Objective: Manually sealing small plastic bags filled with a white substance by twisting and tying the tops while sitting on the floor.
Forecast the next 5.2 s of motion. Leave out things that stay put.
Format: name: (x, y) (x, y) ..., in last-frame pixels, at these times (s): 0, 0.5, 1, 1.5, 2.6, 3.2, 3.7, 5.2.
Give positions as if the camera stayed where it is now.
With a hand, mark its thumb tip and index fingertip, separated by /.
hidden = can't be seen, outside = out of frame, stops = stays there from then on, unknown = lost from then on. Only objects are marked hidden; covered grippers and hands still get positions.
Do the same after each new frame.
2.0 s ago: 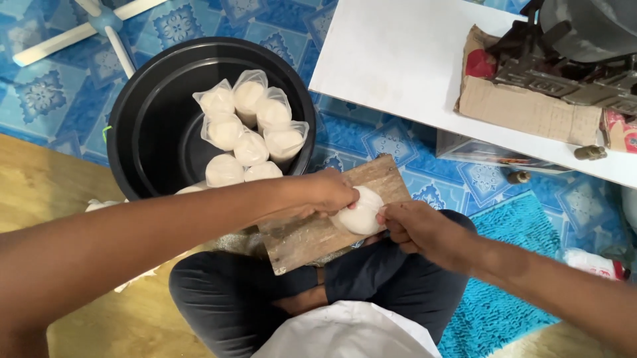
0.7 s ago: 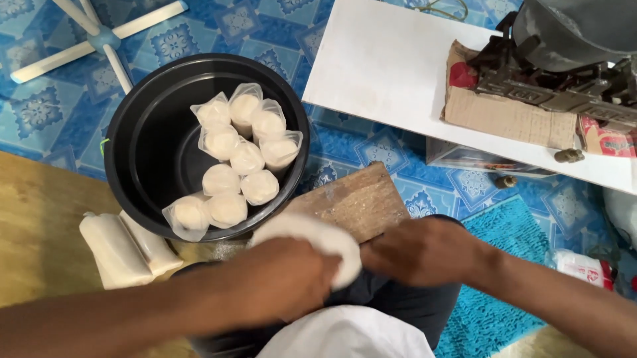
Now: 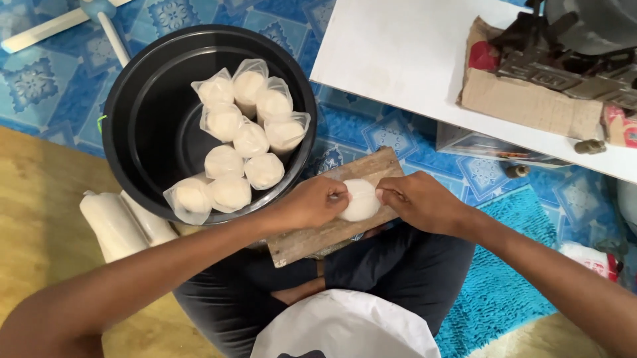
small plastic bag filled with white substance: (359, 200) (351, 195) stops
left hand: (346, 203)/(340, 210) (337, 189)/(336, 206) (347, 189)/(348, 200) (335, 187)/(349, 196) (350, 190)/(347, 165) (338, 193)/(343, 195) (350, 201)/(346, 203) (349, 190)/(346, 186)
right hand: (384, 192)/(377, 198) (376, 188)/(378, 203) (369, 193)/(359, 200) (367, 201)/(356, 195) (363, 188)/(355, 188) (355, 196)/(352, 185) (353, 188)/(352, 183) (354, 191)/(360, 198)

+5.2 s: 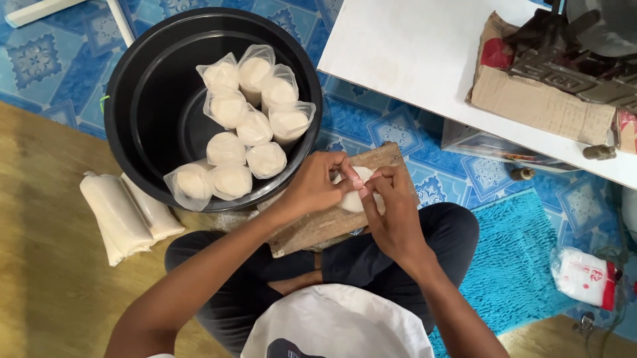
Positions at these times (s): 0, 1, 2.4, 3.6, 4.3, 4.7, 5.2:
left hand: (356, 185)/(353, 181) (358, 183)/(351, 183) (344, 177)/(348, 186) (364, 173)/(364, 176) (368, 176)/(362, 174) (372, 177)/(372, 180) (363, 180)/(360, 155)
right hand: (362, 187)/(367, 194) (374, 188)/(373, 198) (369, 183)/(367, 195) (372, 165)/(372, 162) (373, 176)/(377, 166) (379, 179)/(374, 172) (374, 179)/(378, 168)

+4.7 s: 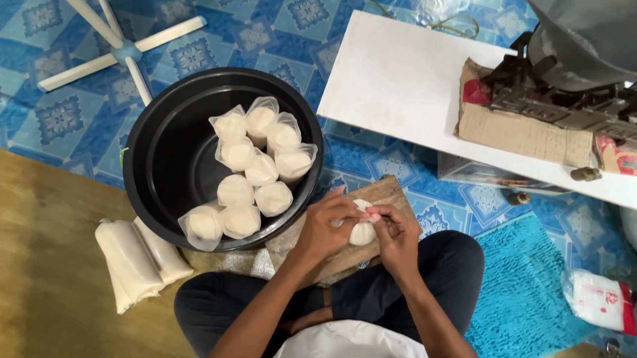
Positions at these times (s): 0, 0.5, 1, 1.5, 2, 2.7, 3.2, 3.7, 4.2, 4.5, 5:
left hand: (365, 214)/(364, 217) (356, 217)/(352, 194) (358, 222)/(351, 189) (357, 222)/(361, 204) (359, 225)/(361, 223) (357, 217)/(354, 223) (356, 214)/(355, 214) (357, 217)/(353, 214) (352, 201)/(354, 212) (353, 198)/(351, 205) (358, 218)/(351, 204)
right hand: (372, 215)/(368, 209) (368, 215)/(371, 205) (373, 217)/(366, 217) (363, 229)/(367, 216) (365, 272)/(364, 226) (365, 259)/(367, 229) (370, 227)/(374, 229) (366, 226)/(367, 225) (364, 221)/(368, 226) (367, 223)/(369, 224) (360, 232)/(369, 224)

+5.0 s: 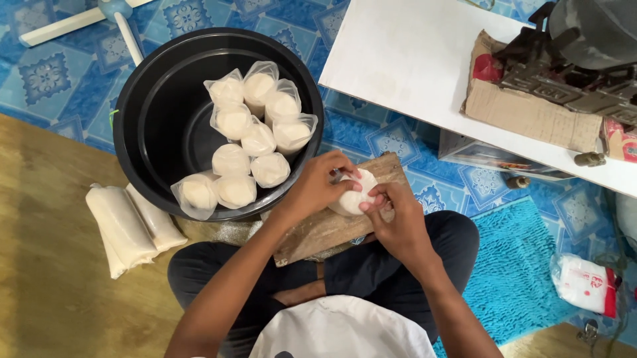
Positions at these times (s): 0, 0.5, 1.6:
left hand: (360, 189)/(353, 175) (358, 177)/(361, 183) (334, 199)/(354, 170)
right hand: (361, 205)/(371, 197) (364, 197)/(368, 201) (345, 221)/(360, 180)

